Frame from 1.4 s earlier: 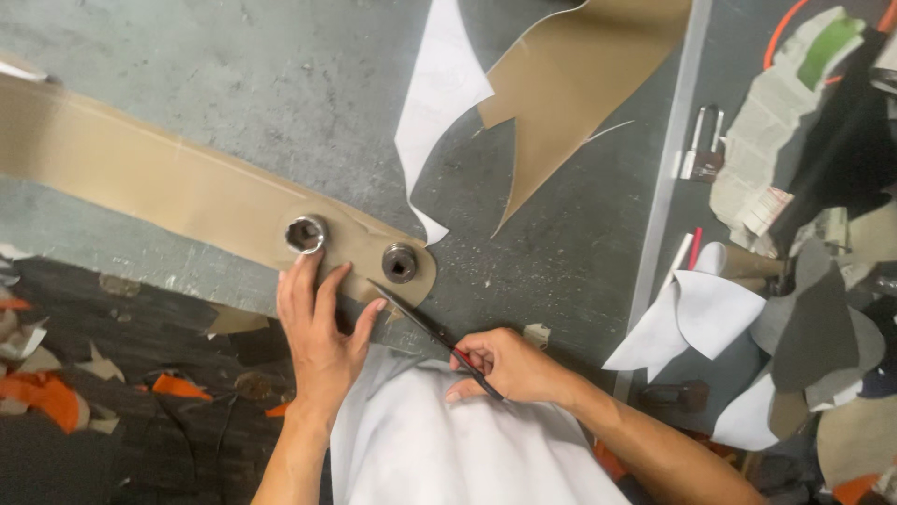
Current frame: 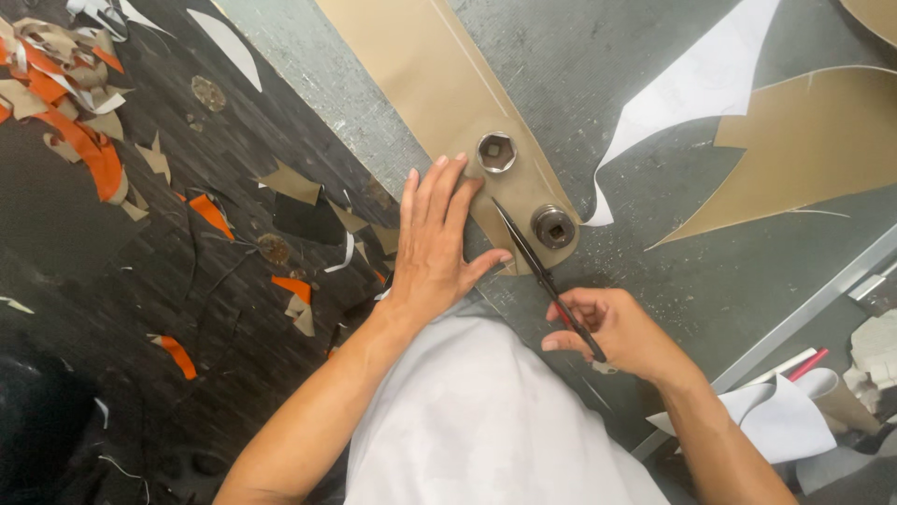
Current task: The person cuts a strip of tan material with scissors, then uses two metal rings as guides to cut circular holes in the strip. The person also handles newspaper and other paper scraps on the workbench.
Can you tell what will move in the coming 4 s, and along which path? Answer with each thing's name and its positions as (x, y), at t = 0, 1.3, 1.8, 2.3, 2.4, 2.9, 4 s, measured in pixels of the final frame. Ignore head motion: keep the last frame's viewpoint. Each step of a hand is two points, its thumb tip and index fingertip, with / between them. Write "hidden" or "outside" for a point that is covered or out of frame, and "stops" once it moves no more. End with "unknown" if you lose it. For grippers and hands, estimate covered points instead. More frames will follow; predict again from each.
black and red scissors: (544, 278) (544, 256) (537, 248) (531, 240) (531, 243) (517, 261) (464, 333)
left hand: (507, 259)/(479, 181) (486, 228)/(466, 162) (485, 232)/(464, 165) (484, 232)/(465, 166) (484, 232)/(466, 166) (473, 233)/(477, 164) (519, 241)/(544, 232)
right hand: (544, 347)/(553, 327) (554, 324)/(561, 303) (553, 317)/(556, 292) (544, 308)/(549, 284) (541, 307)/(548, 285) (511, 324)/(526, 308) (429, 381)/(437, 359)

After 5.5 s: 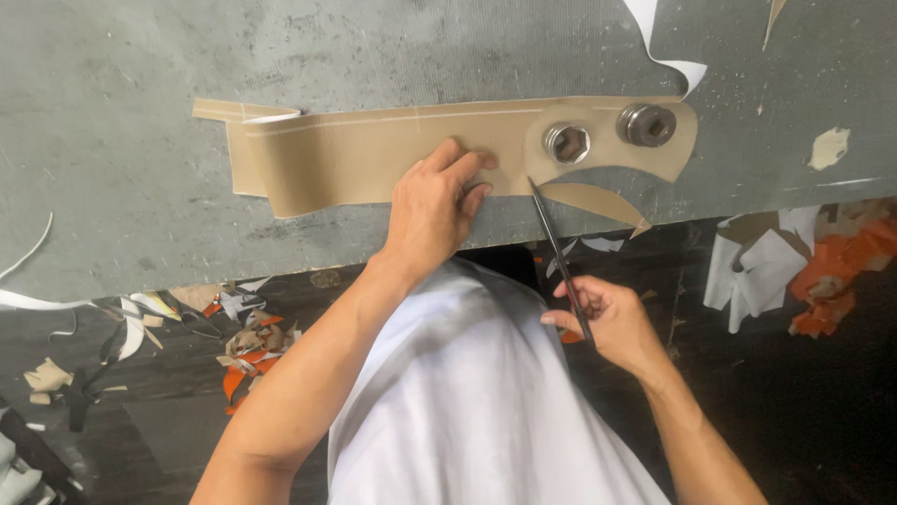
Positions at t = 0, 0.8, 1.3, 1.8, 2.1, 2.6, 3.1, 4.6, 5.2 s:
black and red scissors: (559, 257) (563, 261) (544, 261) (523, 256) (513, 247) (496, 226) (471, 197) (458, 121) (450, 154)
long tan strip: (421, 147) (421, 147) (421, 147) (405, 156) (401, 155) (391, 131) (357, 104) (353, 120) (362, 131)
left hand: (484, 194)/(491, 166) (488, 203)/(494, 172) (483, 214)/(490, 181) (476, 213)/(484, 184) (472, 204)/(473, 194) (461, 195)/(457, 188) (446, 167)/(445, 173) (418, 118)/(418, 130) (411, 116)/(409, 128)
right hand: (547, 321)/(556, 302) (553, 324)/(564, 307) (526, 327)/(535, 312) (495, 318)/(506, 303) (477, 308)/(490, 296) (447, 285)/(460, 274) (409, 249)/(417, 245) (405, 162)/(386, 164) (389, 197)/(380, 199)

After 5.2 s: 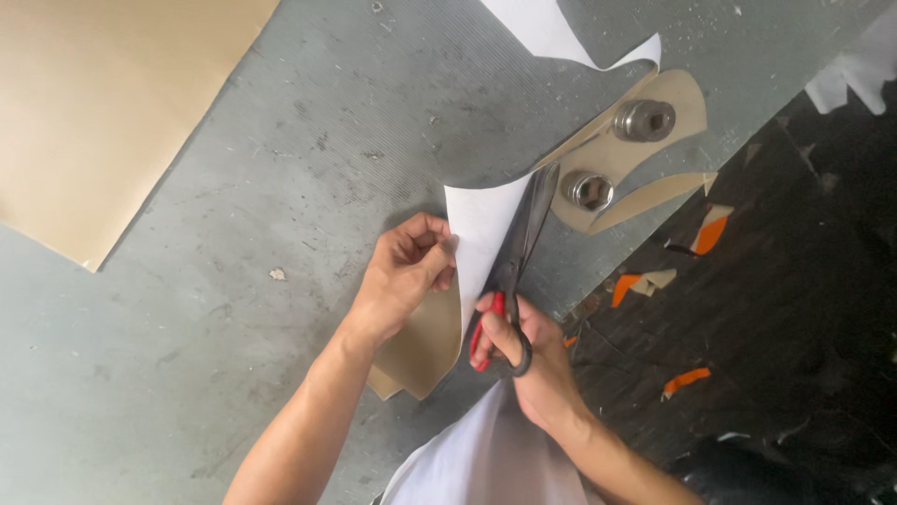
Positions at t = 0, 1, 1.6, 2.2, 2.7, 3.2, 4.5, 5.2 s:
black and red scissors: (514, 267) (780, 151) outside outside stops
shiny silver metal socket: (587, 191) (587, 191) (587, 191) (587, 191) (498, 230) (588, 80) (655, 41) (655, 41)
long tan strip: (442, 302) (465, 404) stops
curved tan template piece: (617, 154) (617, 154) (617, 154) (617, 154) (590, 174) (565, 193) (511, 204) (421, 254)
curved tan piece with white backing: hidden hidden hidden hidden hidden hidden (644, 192) (614, 163)
pointed white-backed scrap: (540, 25) outside (619, 75) hidden hidden hidden hidden hidden
left hand: (453, 239)/(458, 247) (580, 95)/(552, 54) (507, 174)/(508, 180) (465, 434)/(452, 432) (513, 247)/(474, 254) (513, 233)/(492, 234) (439, 283)/(426, 277) (407, 298)/(388, 295)
right hand: (488, 315)/(479, 312) (715, 207)/(713, 189) (747, 76)/(766, 21) (696, 73)/outside (527, 223)/(471, 223) (600, 102)/(573, 56) (659, 137)/(630, 120) (622, 158)/(590, 135)

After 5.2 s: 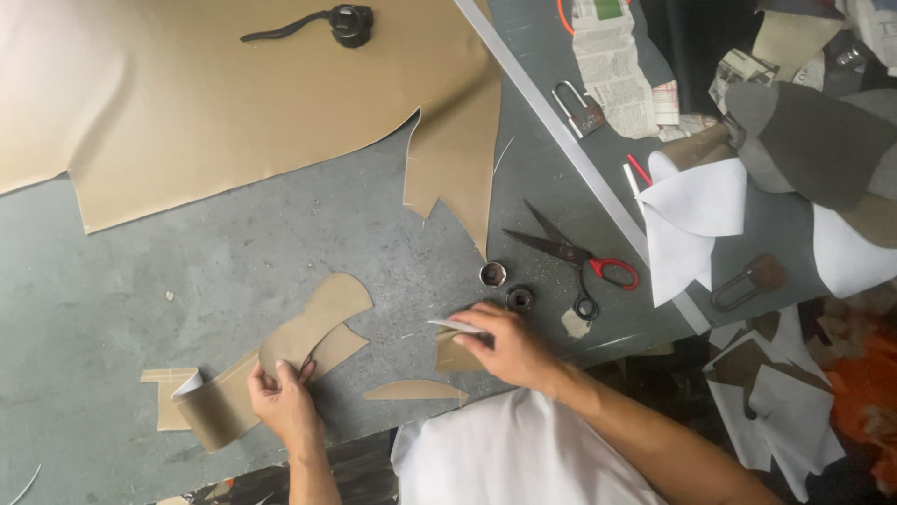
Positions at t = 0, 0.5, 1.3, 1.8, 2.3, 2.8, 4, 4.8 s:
long tan strip: (238, 390) (238, 390) (238, 390) (244, 354) (301, 345) (321, 332) stops
curved tan template piece: (311, 325) (306, 345) (321, 315) (300, 327) (405, 323) (396, 323) (273, 333) (268, 335)
curved tan piece with white backing: (457, 341) (827, 213) hidden hidden hidden hidden hidden hidden
left hand: (279, 362)/(270, 354) (280, 357)/(268, 352) (288, 350)/(271, 339) (270, 355)/(262, 342) (365, 339)/(357, 323) (345, 332)/(338, 319) (221, 343)/(213, 343) (209, 346)/(201, 346)
right hand: (462, 341)/(452, 315) (859, 209)/(849, 204) (565, 225)/(562, 208) (370, 340)/(346, 317) (460, 369)/(451, 343) (470, 345)/(463, 325) stops

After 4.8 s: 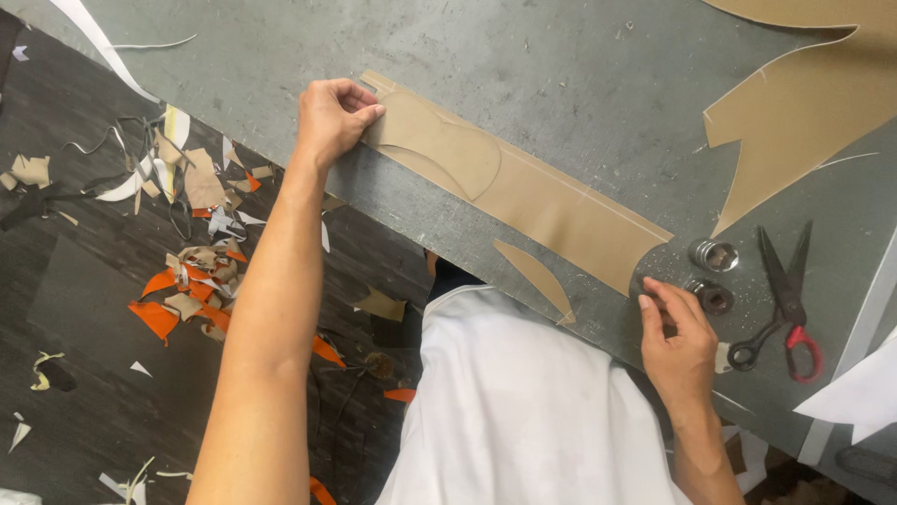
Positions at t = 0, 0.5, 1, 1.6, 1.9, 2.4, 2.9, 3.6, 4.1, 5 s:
shiny silver metal socket: (713, 255) (713, 255) (713, 255) (713, 255) (713, 255) (748, 259) (580, 200) (527, 200) (569, 208) (569, 208)
dark metal socket: (712, 297) (712, 297) (712, 297) (710, 290) (705, 297) (730, 289) (592, 226) (537, 197) (495, 175) (592, 240)
long tan strip: (514, 182) (514, 182) (514, 182) (514, 182) (514, 182) (514, 182) (599, 216) stops
curved tan template piece: (435, 139) (452, 139) (452, 139) (452, 139) (452, 139) (452, 139) (524, 183) (495, 171) (523, 176) (528, 191)
left hand: (378, 104)/(370, 98) (476, 182)/(461, 142) (475, 180)/(460, 140) (475, 176)/(460, 137) (477, 181)/(459, 148) (489, 194)/(486, 171) (461, 176)/(477, 159) (481, 189)/(479, 142) (470, 177)/(478, 141) (475, 158)/(471, 151)
right hand: (644, 300)/(648, 280) (646, 299)/(650, 279) (646, 299)/(649, 278) (718, 299)/(732, 281) (685, 295)/(749, 263) (743, 262)/(783, 238) (571, 219)/(590, 181) (500, 189)/(524, 153) (471, 186)/(493, 148) (551, 234)/(591, 188)

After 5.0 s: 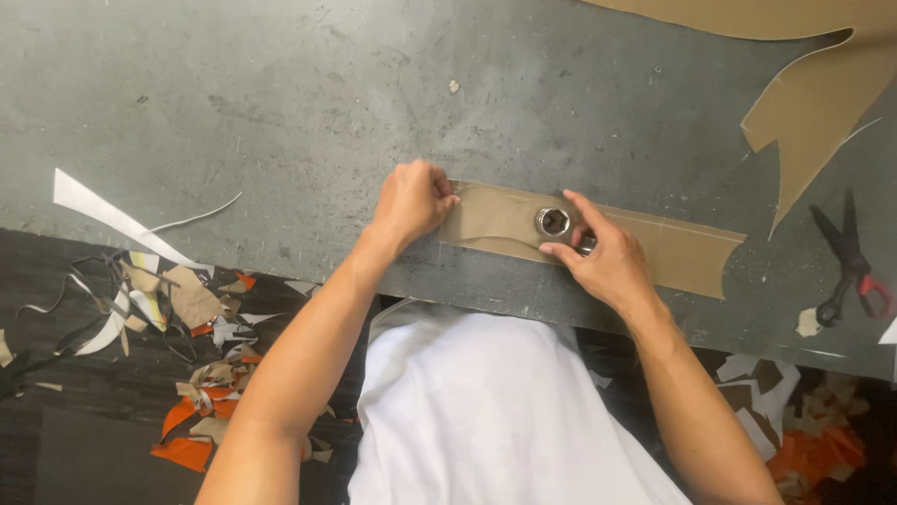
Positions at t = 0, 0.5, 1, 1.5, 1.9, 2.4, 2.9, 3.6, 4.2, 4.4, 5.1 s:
black and red scissors: (851, 261) (851, 261) (851, 261) (851, 261) (851, 261) (848, 251) (815, 280) (528, 315) (525, 304) stops
dark metal socket: (584, 243) (578, 238) (528, 223) (472, 208) (467, 198) stops
curved tan template piece: (512, 216) (511, 213) (499, 213) (499, 202) stops
left hand: (453, 198)/(448, 193) (450, 198)/(447, 190) (434, 194)/(430, 190) (431, 201)/(424, 193) (506, 250)/(496, 212) (520, 230)/(532, 181) (543, 231)/(547, 200) (550, 247)/(557, 208) stops
right hand: (546, 247)/(568, 195) (541, 237)/(555, 200) (545, 221)/(535, 204) (458, 235)/(457, 191) (795, 216)/(833, 199) (817, 300)/(843, 280) (757, 328)/(793, 295) (482, 362)/(491, 350) (471, 340)/(487, 335) (472, 340)/(488, 336) (476, 348)/(491, 344)

